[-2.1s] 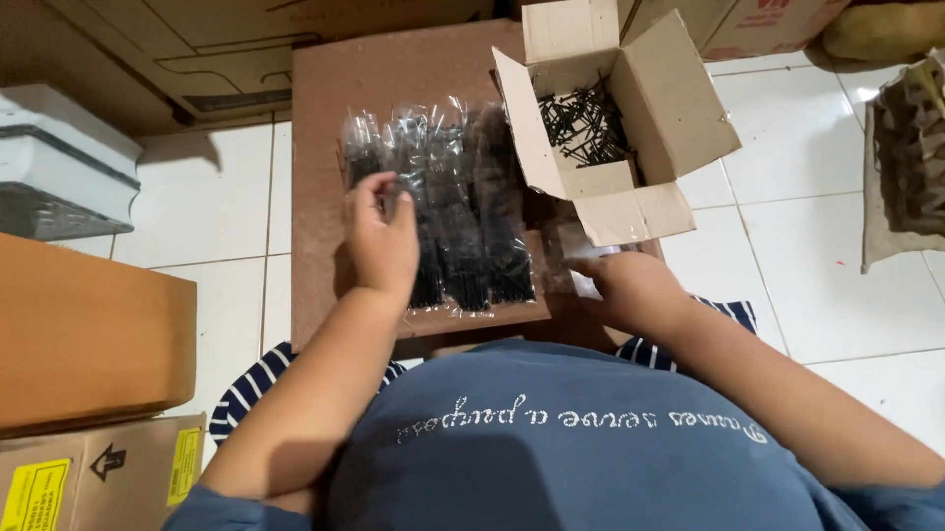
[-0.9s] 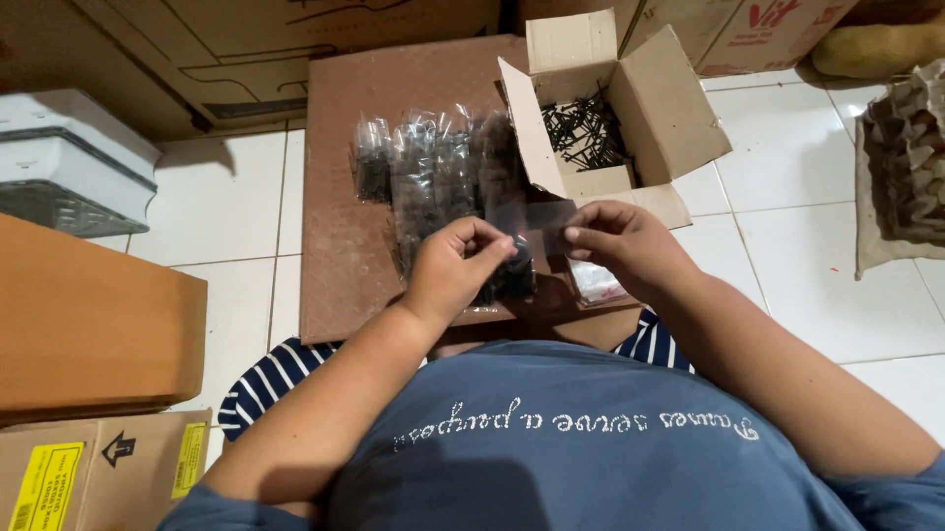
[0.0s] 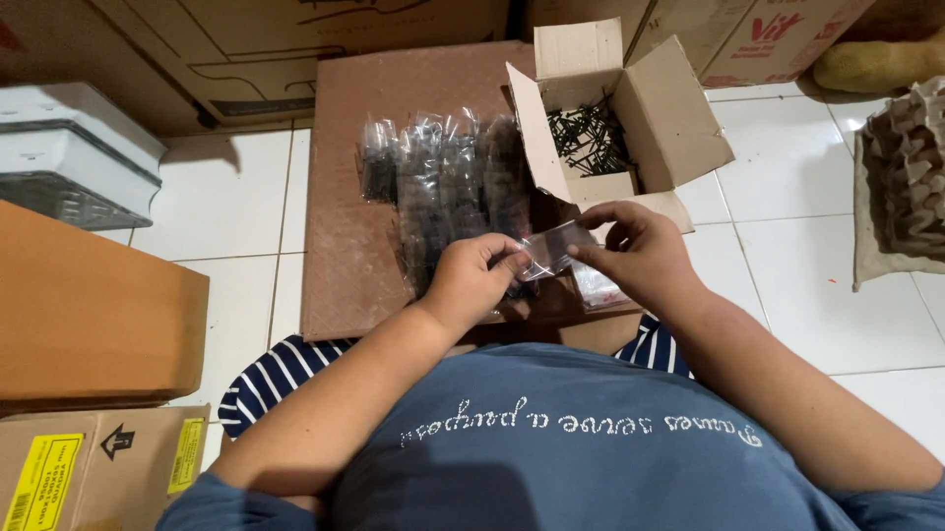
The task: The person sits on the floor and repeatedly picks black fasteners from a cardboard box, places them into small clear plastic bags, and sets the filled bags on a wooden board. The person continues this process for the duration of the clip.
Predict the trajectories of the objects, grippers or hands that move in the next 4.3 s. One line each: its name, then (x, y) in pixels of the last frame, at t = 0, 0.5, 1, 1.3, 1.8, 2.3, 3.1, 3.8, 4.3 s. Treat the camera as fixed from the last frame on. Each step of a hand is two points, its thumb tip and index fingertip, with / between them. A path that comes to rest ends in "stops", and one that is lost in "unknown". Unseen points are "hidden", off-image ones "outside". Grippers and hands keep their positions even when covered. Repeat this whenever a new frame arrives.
small clear plastic bag: (549, 249) (550, 249) (548, 257) (543, 267) (516, 294) (500, 277) stops
left hand: (525, 253)/(527, 259) (527, 252)/(525, 253) (527, 256)/(530, 256) (533, 292)/(526, 237) (537, 323)/(541, 291) (512, 296)/(513, 278) stops
right hand: (570, 248)/(579, 221) (572, 256)/(592, 236) (571, 262)/(569, 253) (564, 285)/(551, 275) (554, 313)/(537, 312) (639, 187)/(637, 186) (627, 188)/(627, 191) (604, 200)/(602, 189) (600, 203)/(597, 185)

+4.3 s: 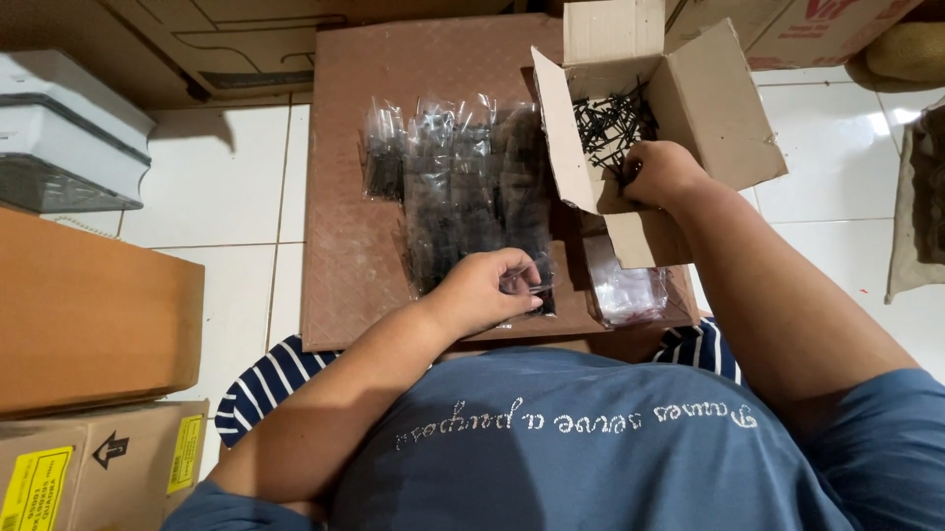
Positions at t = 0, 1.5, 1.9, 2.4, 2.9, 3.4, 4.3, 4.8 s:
small clear plastic bag: (521, 282) (531, 270) (530, 269) (529, 272) (532, 270) (534, 265) (532, 261) (551, 227)
pinch of black fasteners: hidden (597, 210) (565, 252) (588, 229) (565, 263) (589, 235) hidden hidden
left hand: (533, 307)/(534, 285) (550, 297)/(545, 272) (554, 297)/(549, 270) (548, 299)/(547, 272) (550, 296)/(548, 267) (553, 286)/(551, 260) (547, 286)/(548, 249) (521, 232)/(543, 222)
right hand: (629, 195)/(627, 174) (595, 219)/(593, 201) (574, 241)/(578, 223) (594, 221)/(598, 207) (578, 259)/(576, 235) (598, 218)/(616, 196) (548, 260)/(558, 253) (588, 237)/(588, 230)

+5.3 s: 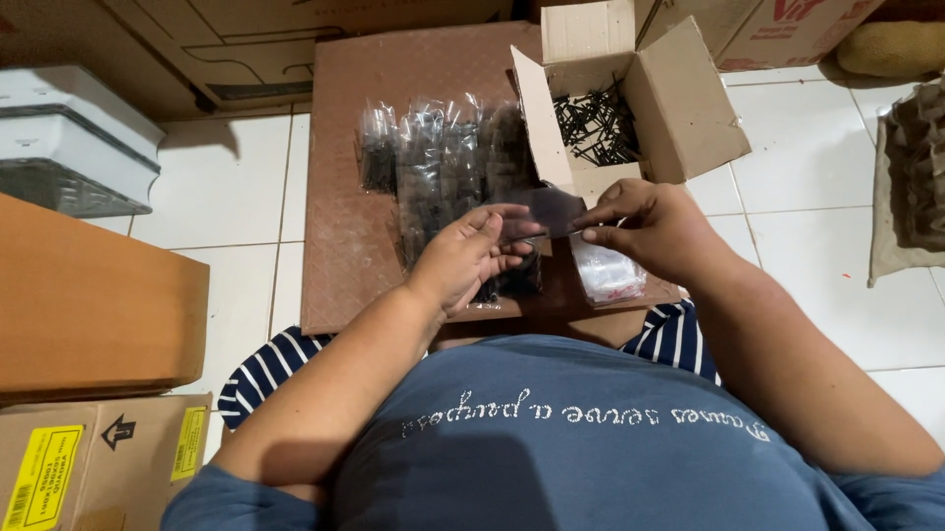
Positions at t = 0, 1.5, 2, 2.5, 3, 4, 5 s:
small clear plastic bag: (537, 215) (533, 208) (517, 210) (520, 211) (520, 210) (521, 208) (528, 215)
pinch of black fasteners: hidden hidden hidden hidden hidden (592, 143) (585, 210)
left hand: (496, 213)/(521, 206) (496, 222)/(502, 215) stops
right hand: (582, 236)/(580, 219) (624, 152)/(625, 141) (594, 167)/(610, 155) (593, 165)/(594, 143) (597, 166)/(599, 145) (605, 139)/(608, 125) (601, 219)/(606, 197)

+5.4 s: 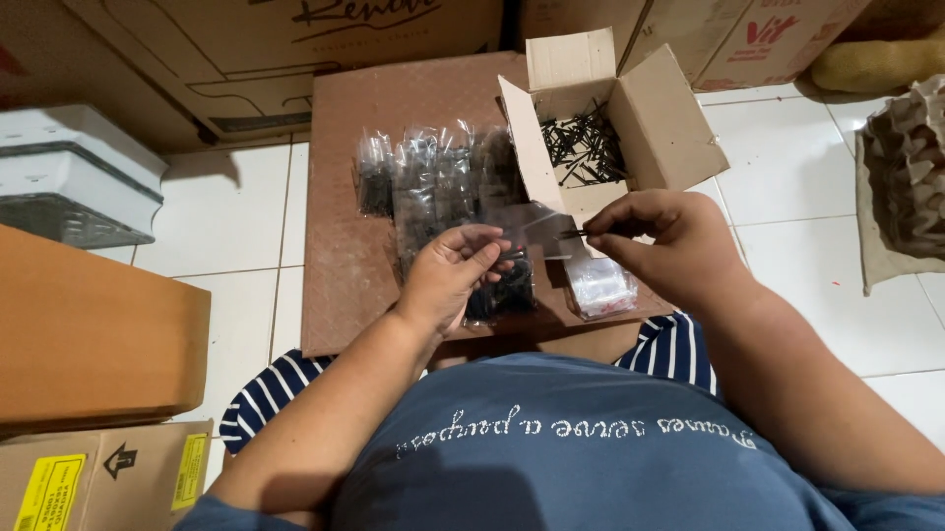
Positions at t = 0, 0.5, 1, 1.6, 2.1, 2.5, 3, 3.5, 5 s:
small clear plastic bag: (529, 235) (534, 238) (532, 233) (529, 237) (529, 245) (534, 246) (522, 226) (499, 226) (511, 221)
pinch of black fasteners: (573, 235) (556, 233) (549, 237) hidden hidden hidden hidden hidden hidden
left hand: (498, 246)/(497, 231) (511, 249)/(514, 232) (516, 251)/(519, 227) (519, 253)/(515, 226) (522, 259)/(518, 231) (527, 258)/(520, 229) (489, 230)/(490, 217) (469, 233)/(468, 219) (477, 237)/(477, 216)
right hand: (595, 244)/(592, 228) (576, 238)/(569, 222) (568, 231)/(577, 215) (566, 251)/(556, 234) (550, 273)/(543, 259) (546, 271)/(542, 253) (579, 204)/(575, 185) (579, 177)/(574, 164) (589, 220)/(586, 207)

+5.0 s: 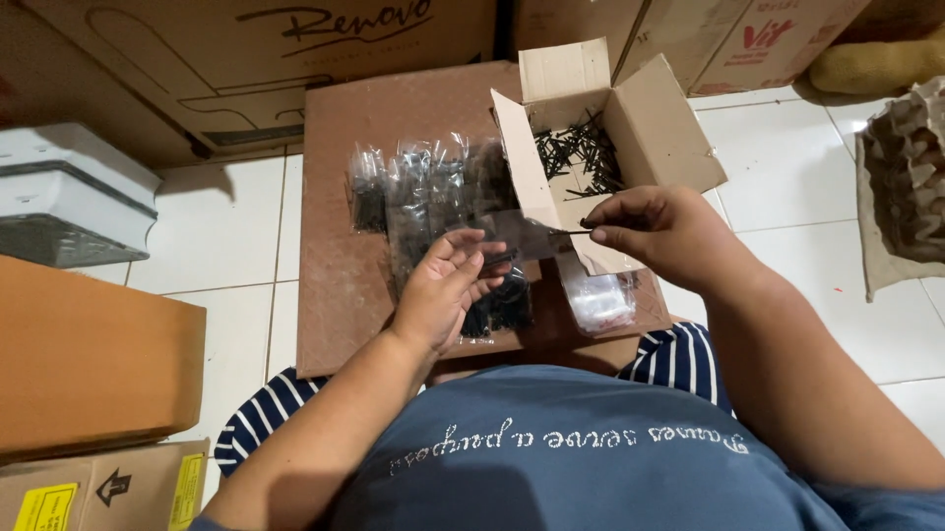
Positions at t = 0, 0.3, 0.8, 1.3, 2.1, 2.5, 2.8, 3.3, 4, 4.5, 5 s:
small clear plastic bag: (512, 239) (528, 250) (526, 260) (536, 255) (529, 254) (530, 260) (533, 262) (531, 251) (498, 232) stops
pinch of black fasteners: (576, 229) (562, 243) (551, 259) (574, 254) (544, 258) hidden hidden hidden hidden hidden hidden
left hand: (478, 255)/(478, 234) (494, 264)/(494, 243) (503, 270)/(504, 248) (507, 274)/(497, 245) (513, 271)/(505, 243) (516, 273)/(507, 245) (518, 271)/(511, 245) (506, 260)/(496, 234) (470, 245)/(461, 222) stops
right hand: (592, 238)/(589, 224) (576, 258)/(575, 238) (555, 270)/(559, 255) (597, 261)/(581, 241) (557, 264)/(562, 250) (556, 282)/(557, 268) (551, 279)/(548, 268) (548, 265)/(552, 251) (560, 181)/(545, 153) (558, 181)/(556, 175) (564, 165)/(570, 157)

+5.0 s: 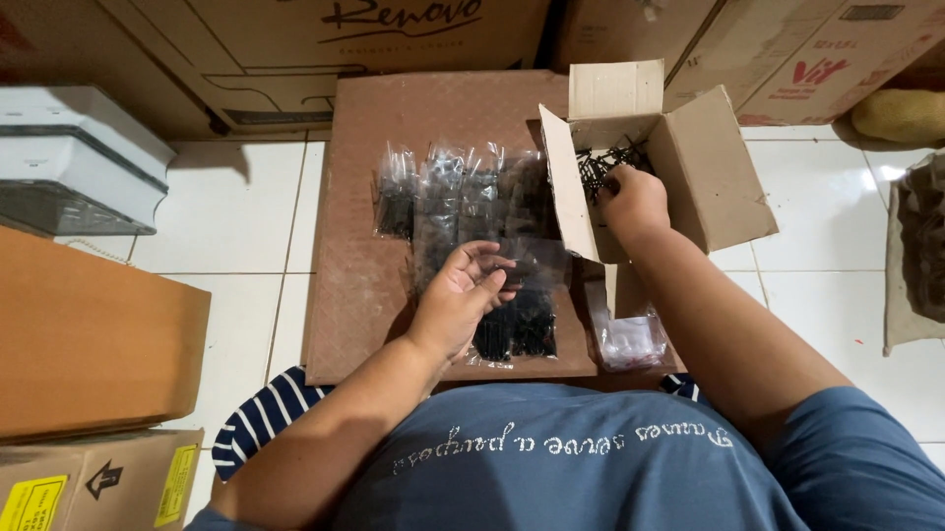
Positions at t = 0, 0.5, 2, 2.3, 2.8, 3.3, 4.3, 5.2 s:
small clear plastic bag: (529, 265) (529, 266) (548, 286) (547, 289) (550, 279) (554, 291) (525, 259) (524, 262)
pinch of black fasteners: hidden (614, 212) (578, 276) (572, 287) (619, 279) (564, 290) hidden hidden
left hand: (499, 275)/(491, 248) (499, 277)/(489, 251) (525, 294)/(513, 265) (532, 300)/(523, 273) (522, 289)/(514, 264) (543, 297)/(536, 267) (493, 262)/(489, 237) (496, 264)/(491, 241)
right hand: (601, 190)/(608, 182) (628, 207)/(626, 201) (608, 302)/(611, 291) (582, 311)/(590, 296) (653, 289)/(651, 276) (585, 309)/(577, 288) (595, 194)/(598, 177) (630, 189)/(631, 190)

